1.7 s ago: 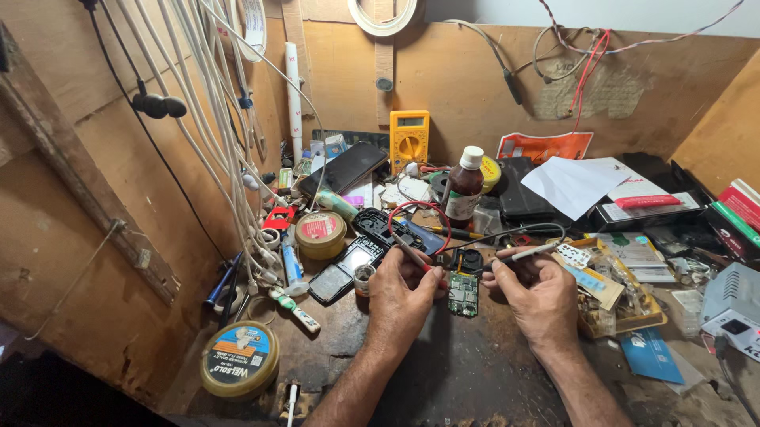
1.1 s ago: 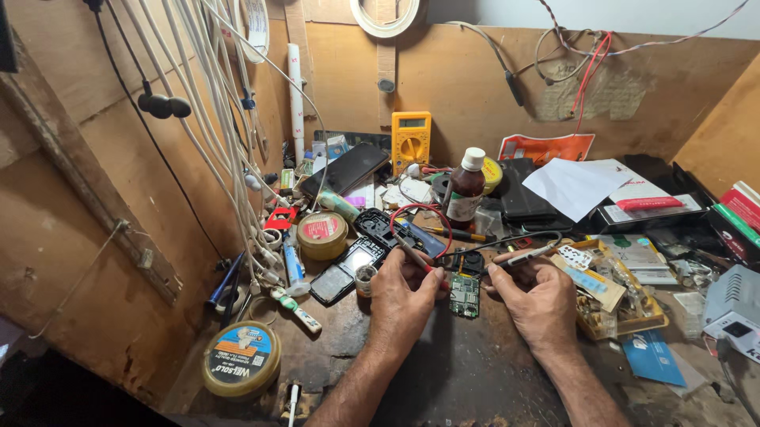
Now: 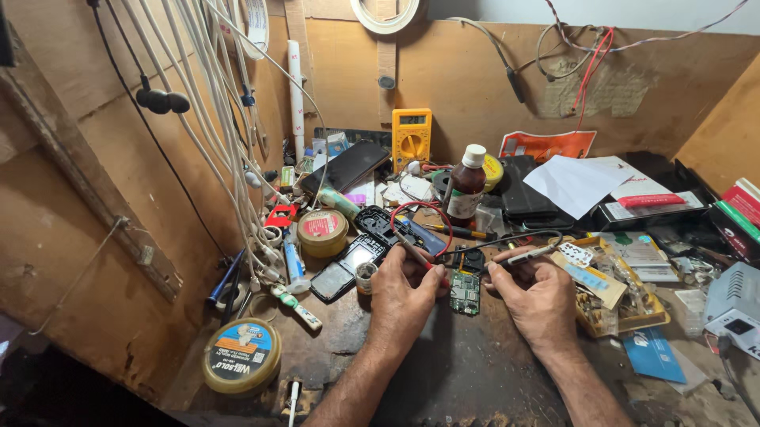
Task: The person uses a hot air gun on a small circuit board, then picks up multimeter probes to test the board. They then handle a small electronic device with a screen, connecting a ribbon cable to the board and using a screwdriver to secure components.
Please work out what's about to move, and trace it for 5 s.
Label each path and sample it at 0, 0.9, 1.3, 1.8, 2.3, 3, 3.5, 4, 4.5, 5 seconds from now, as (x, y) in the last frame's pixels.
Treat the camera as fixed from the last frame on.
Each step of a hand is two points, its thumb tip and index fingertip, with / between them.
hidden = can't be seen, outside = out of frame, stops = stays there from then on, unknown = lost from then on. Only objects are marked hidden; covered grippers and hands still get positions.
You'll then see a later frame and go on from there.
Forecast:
black multimeter probe: (520, 255) (513, 259) (511, 259) (512, 259) (513, 260) (505, 264) stops
right hand: (494, 269)/(496, 262) (485, 270)/(484, 266) (484, 271)/(483, 266) (484, 270)/(483, 265) (486, 277)/(485, 272) (476, 286)/(478, 279) stops

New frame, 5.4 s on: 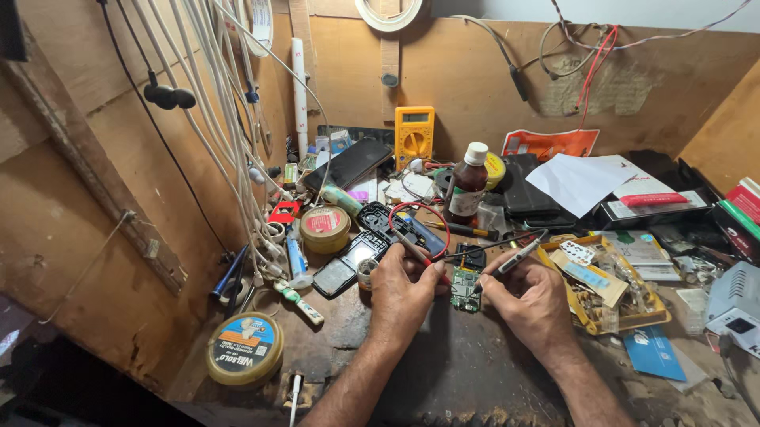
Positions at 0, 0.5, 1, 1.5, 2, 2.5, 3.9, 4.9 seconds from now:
red multimeter probe: (417, 253) (417, 252) (416, 252) (417, 251) (428, 243) (387, 190) (382, 223) (382, 223)
black multimeter probe: (512, 261) (511, 260) (510, 259) (511, 260) (468, 248) (399, 191) (408, 220) (408, 220)
phone circuit board with screen: (467, 282) (467, 282) (467, 282) (467, 282) (467, 282) (467, 282) (476, 256) (480, 270)
left hand: (439, 264)/(430, 259) (439, 262)/(429, 258) (439, 262)/(429, 257) (439, 262)/(430, 258) (447, 254)/(442, 250) (407, 196)/(393, 203) (470, 240)/(476, 241) (483, 272)/(483, 261)
right hand: (486, 280)/(487, 276) (481, 281)/(484, 278) (483, 280)/(486, 275) (482, 280)/(485, 275) (475, 271)/(466, 246) (522, 246)/(513, 244) (507, 245)/(506, 233) (505, 252)/(503, 235)

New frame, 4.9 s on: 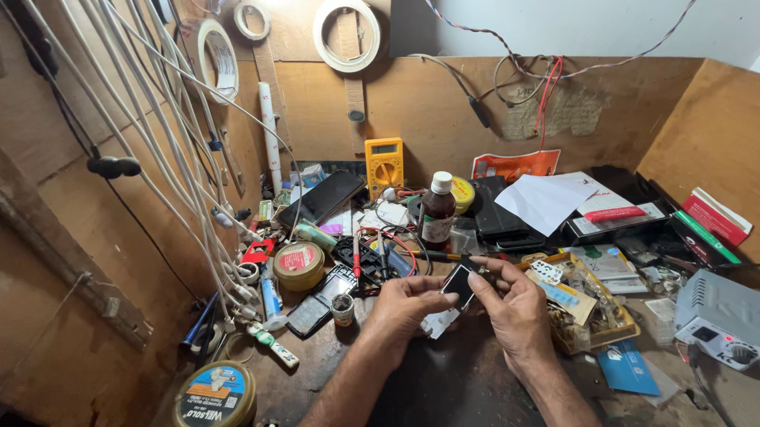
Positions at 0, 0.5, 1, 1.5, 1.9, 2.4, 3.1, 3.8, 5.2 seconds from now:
phone circuit board with screen: (450, 299) (453, 300) (453, 305) (447, 301) (451, 300) (459, 288) (441, 278) (431, 287) (434, 288)
left hand: (453, 300)/(454, 288) (449, 291)/(447, 276) (449, 297)/(447, 271) (440, 284)/(440, 269) (446, 284)/(443, 272) (452, 303)/(451, 279) (431, 287)/(436, 272) (423, 286)/(417, 271) (426, 282)/(420, 266)
right hand: (473, 278)/(471, 260) (475, 270)/(476, 251) (465, 262)/(461, 261) (455, 277)/(456, 271) (460, 277)/(458, 272) (476, 270)/(474, 267) (472, 268)/(478, 257) (444, 304)/(442, 267) (453, 284)/(457, 258)

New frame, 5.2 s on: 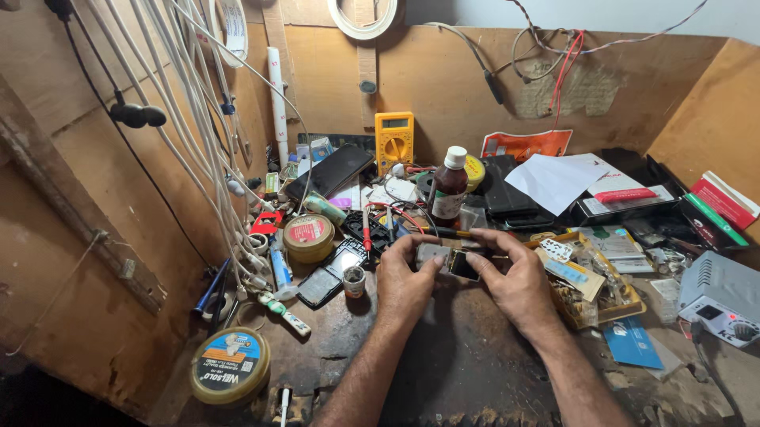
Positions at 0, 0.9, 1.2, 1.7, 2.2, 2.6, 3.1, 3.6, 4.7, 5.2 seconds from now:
phone circuit board with screen: (449, 261) (450, 255) (450, 258) (450, 259) (453, 260) (452, 258) (454, 260) (452, 259) (448, 245) (446, 252)
left hand: (441, 256)/(436, 239) (453, 261)/(439, 241) (453, 264)/(443, 242) (453, 264)/(441, 241) (453, 268)/(442, 243) (454, 266)/(442, 243) (456, 269)/(442, 240) (453, 266)/(439, 241) (445, 254)/(437, 235) (447, 259)/(440, 233)
right hand: (468, 258)/(473, 233) (477, 249)/(469, 248) (472, 253)/(467, 253) (476, 254)/(471, 254) (475, 261)/(472, 261) (472, 249)/(467, 259) (471, 258)/(470, 260) (478, 262)/(475, 257) (475, 258)/(471, 251) (476, 256)/(468, 254)

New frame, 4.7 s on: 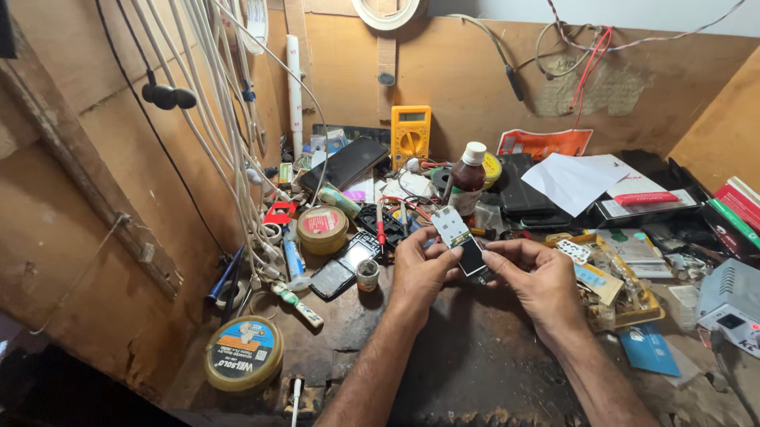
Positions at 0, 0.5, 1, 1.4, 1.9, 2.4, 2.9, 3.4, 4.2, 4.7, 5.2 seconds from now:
phone circuit board with screen: (461, 242) (459, 249) (457, 247) (455, 246) (456, 245) (455, 245) (452, 243) (453, 242) (470, 248) (475, 251) (472, 256)
left hand: (458, 250)/(450, 231) (460, 256)/(453, 229) (457, 250)/(448, 232) (441, 238)/(441, 232) (455, 248)/(443, 233) (453, 251)/(444, 231) (450, 249)/(442, 234) (450, 249)/(444, 232) (459, 245)/(465, 242) (436, 228)/(448, 235) (432, 231)/(427, 216)
right hand: (489, 256)/(485, 248) (489, 254)/(481, 252) (479, 261)/(480, 252) (457, 283)/(476, 249) (464, 282)/(476, 258) (459, 284)/(475, 251) (458, 278)/(479, 254) (459, 276)/(482, 245) (462, 266)/(479, 233) (464, 264)/(478, 239) (464, 271)/(475, 241)

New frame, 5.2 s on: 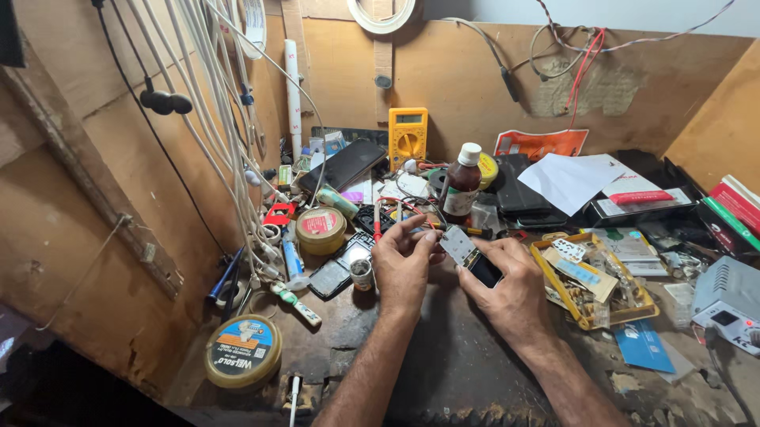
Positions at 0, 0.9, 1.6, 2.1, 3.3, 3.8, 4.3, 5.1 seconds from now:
left hand: (431, 232)/(426, 217) (437, 237)/(424, 216) (435, 239)/(422, 220) (421, 243)/(416, 225) (430, 279)/(427, 246) (454, 269)/(459, 240) (742, 336)/outside (675, 278)/(701, 238)
right hand: (463, 271)/(473, 242) (463, 273)/(474, 244) (465, 277)/(470, 242) (477, 285)/(464, 244) (473, 288)/(450, 257) (495, 258)/(493, 231) outside outside

